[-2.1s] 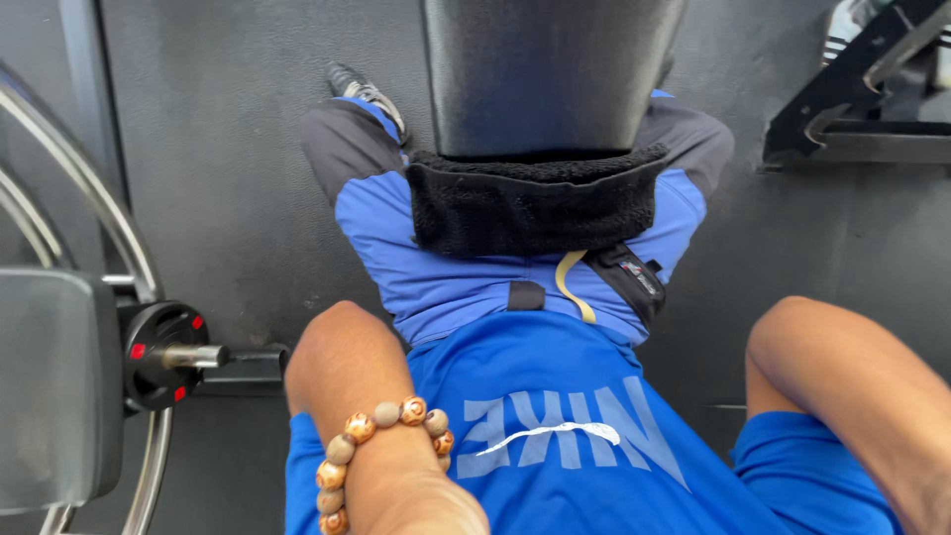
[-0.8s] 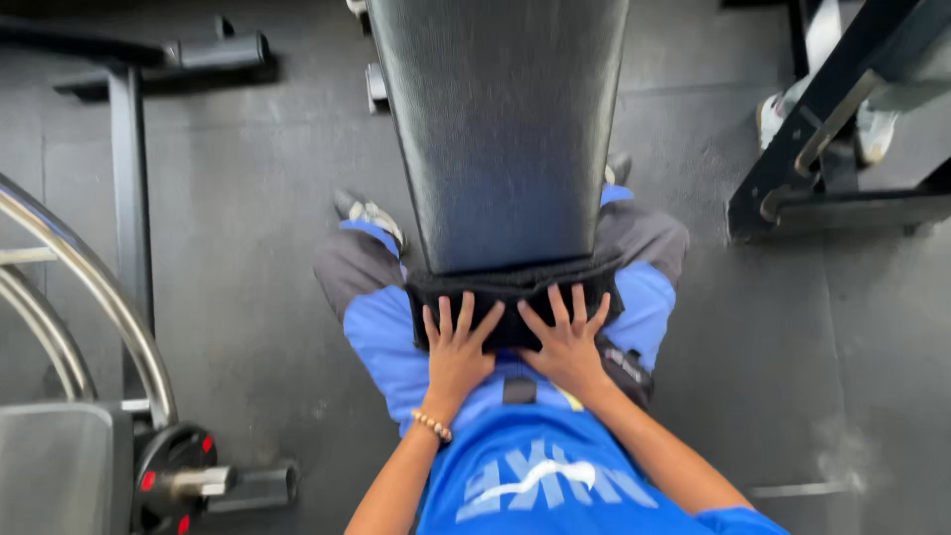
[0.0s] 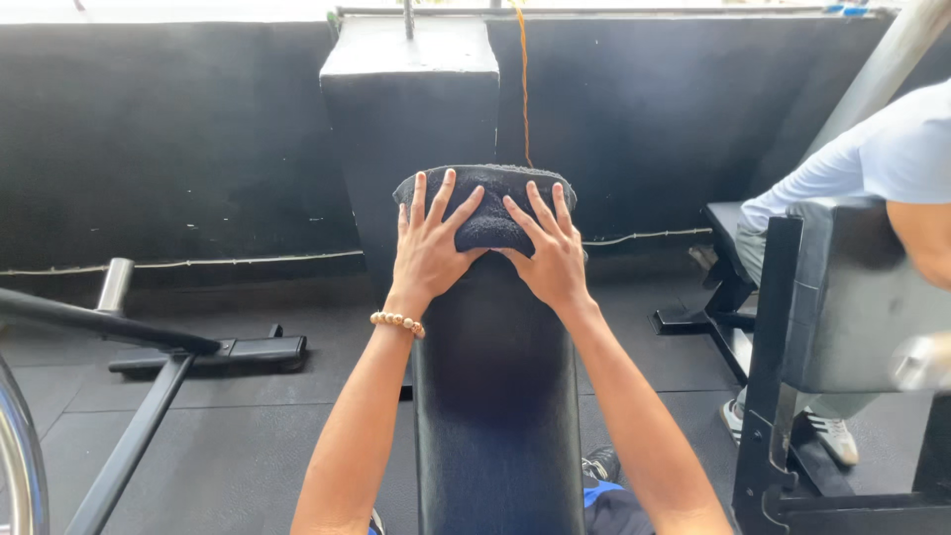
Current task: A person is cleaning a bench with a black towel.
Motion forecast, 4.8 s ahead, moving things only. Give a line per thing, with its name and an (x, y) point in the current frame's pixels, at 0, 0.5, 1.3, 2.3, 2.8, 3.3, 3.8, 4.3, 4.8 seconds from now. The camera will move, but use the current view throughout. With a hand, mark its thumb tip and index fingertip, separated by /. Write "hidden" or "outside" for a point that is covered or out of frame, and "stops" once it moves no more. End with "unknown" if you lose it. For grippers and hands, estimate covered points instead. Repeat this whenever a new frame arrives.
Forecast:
black towel: (487, 205) (494, 395) (495, 409) (505, 282) (510, 216) (510, 214) (495, 295) outside (496, 462)
left hand: (490, 259)/(489, 192) (477, 450)/(486, 388) (478, 467)/(487, 398) unknown
right hand: (497, 254)/(504, 201) (507, 439)/(503, 398) (512, 458)/(502, 408) unknown

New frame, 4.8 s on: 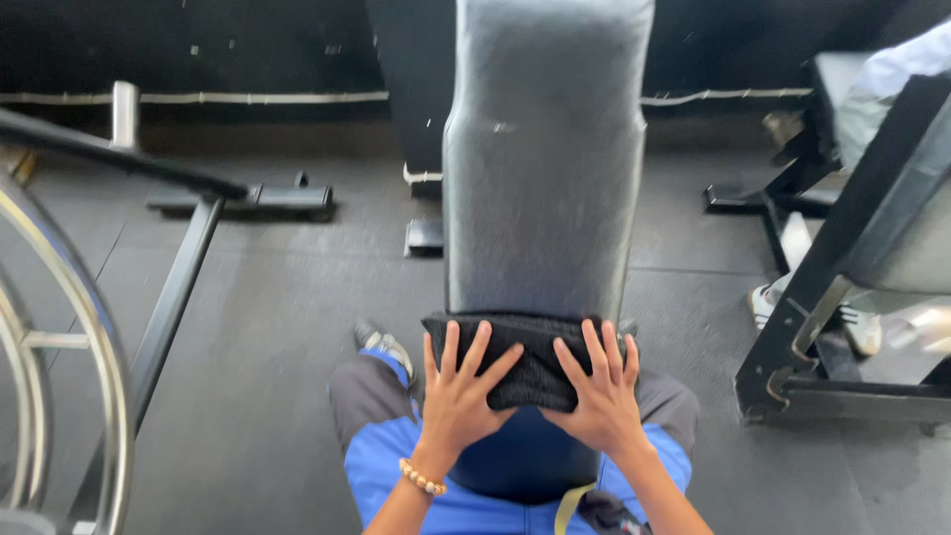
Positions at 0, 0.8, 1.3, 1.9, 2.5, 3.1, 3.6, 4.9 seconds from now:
black towel: (528, 357) outside (529, 279) (528, 345) outside (537, 244) (521, 380) (543, 124)
left hand: (529, 405)/(522, 356) (550, 44)/outside (527, 319)/(522, 285) (519, 384)/(522, 339) (554, 47)/outside (517, 297)/(527, 239) (496, 404)/(511, 371) (517, 166)/(515, 109)
right hand: (542, 408)/(559, 353) (549, 54)/outside (543, 333)/(568, 275) (543, 388)/(552, 343) (573, 45)/outside (563, 300)/(585, 243) (540, 427)/(562, 380) (569, 153)/(589, 109)

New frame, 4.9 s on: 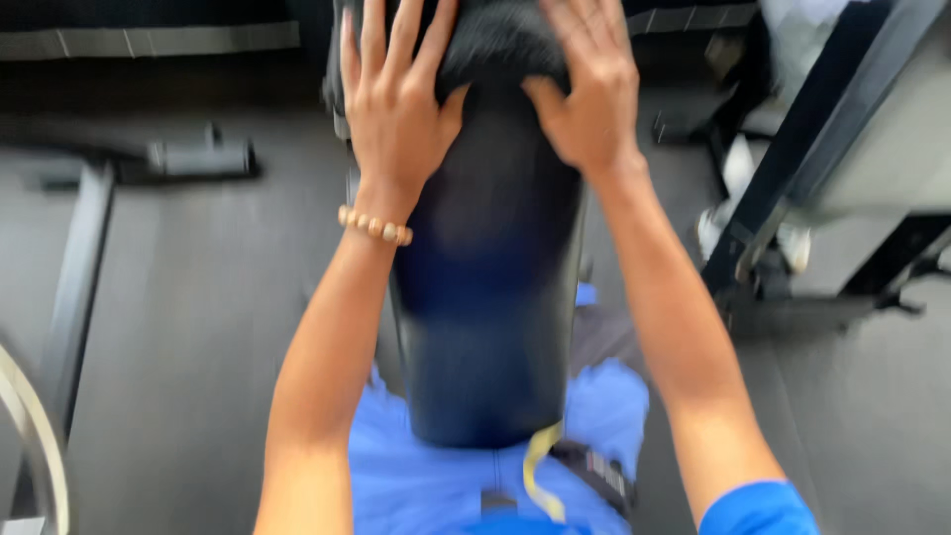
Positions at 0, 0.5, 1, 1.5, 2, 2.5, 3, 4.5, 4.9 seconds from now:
black towel: (490, 33) (483, 384) (495, 108) outside (483, 90) (491, 395) (492, 126) (485, 347) (495, 372)
left hand: (461, 91)/(451, 12) (458, 417)/(461, 387) (475, 193)/(481, 87) outside (460, 170)/(446, 93) (459, 443)/(470, 403) (457, 193)/(469, 108) (452, 395)/(455, 354) (460, 408)/(466, 361)
right hand: (524, 72)/(548, 9) (505, 412)/(509, 376) (523, 186)/(528, 82) outside (505, 168)/(525, 74) (512, 432)/(514, 393) (523, 195)/(525, 111) (509, 396)/(523, 354) (510, 405)/(527, 364)

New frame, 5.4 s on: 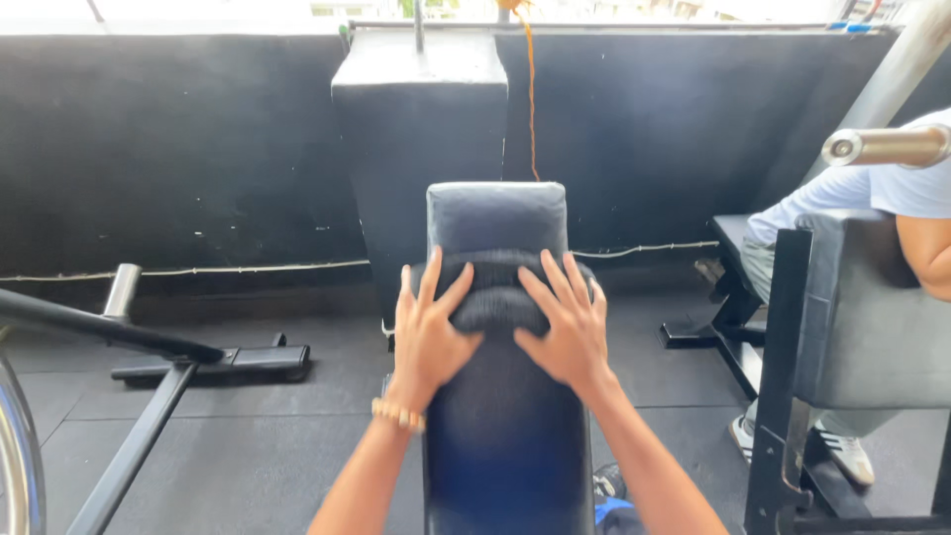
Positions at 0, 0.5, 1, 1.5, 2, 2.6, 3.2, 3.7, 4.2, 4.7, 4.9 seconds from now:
black towel: (499, 291) (496, 241) (505, 495) outside (499, 253) (493, 244) outside (506, 516) (501, 210) (496, 278) (497, 373)
left hand: (475, 344)/(474, 281) (485, 285)/(472, 233) outside/(472, 491) outside (481, 306)/(472, 242) (485, 302)/(471, 247) outside outside/(481, 502) (484, 258)/(476, 196) (481, 319)/(470, 268) (476, 415)/(473, 367)
right hand: (524, 348)/(522, 285) (522, 290)/(524, 237) outside/(536, 487) outside (527, 305)/(526, 251) (531, 291)/(533, 236) outside outside/(548, 506) (533, 255)/(535, 207) (531, 323)/(534, 276) (534, 419)/(535, 371)

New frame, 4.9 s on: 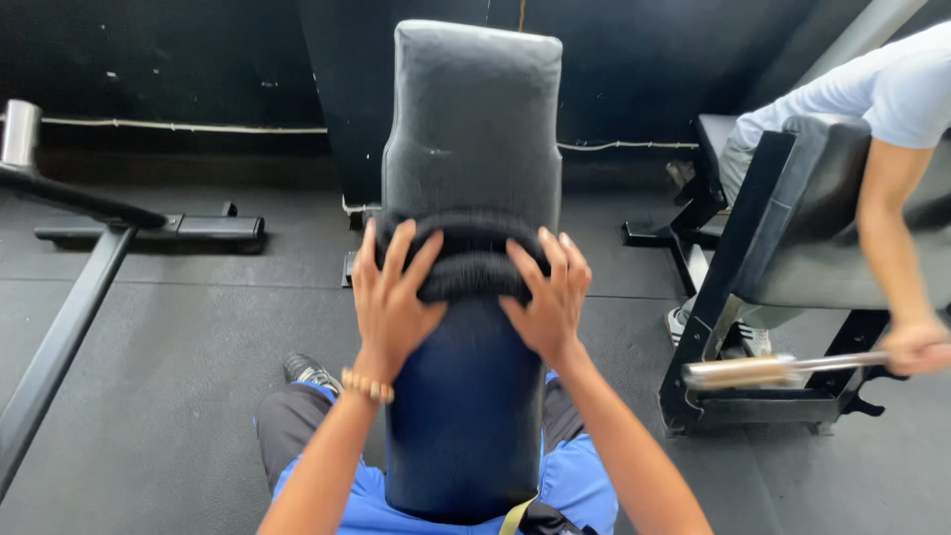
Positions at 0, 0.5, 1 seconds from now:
black towel: (470, 254) (465, 454) (477, 96)
left hand: (444, 294)/(445, 246) (436, 484)/(443, 437) (451, 156)/(452, 76)
right hand: (502, 302)/(510, 255) (501, 484)/(499, 446) (515, 162)/(518, 100)

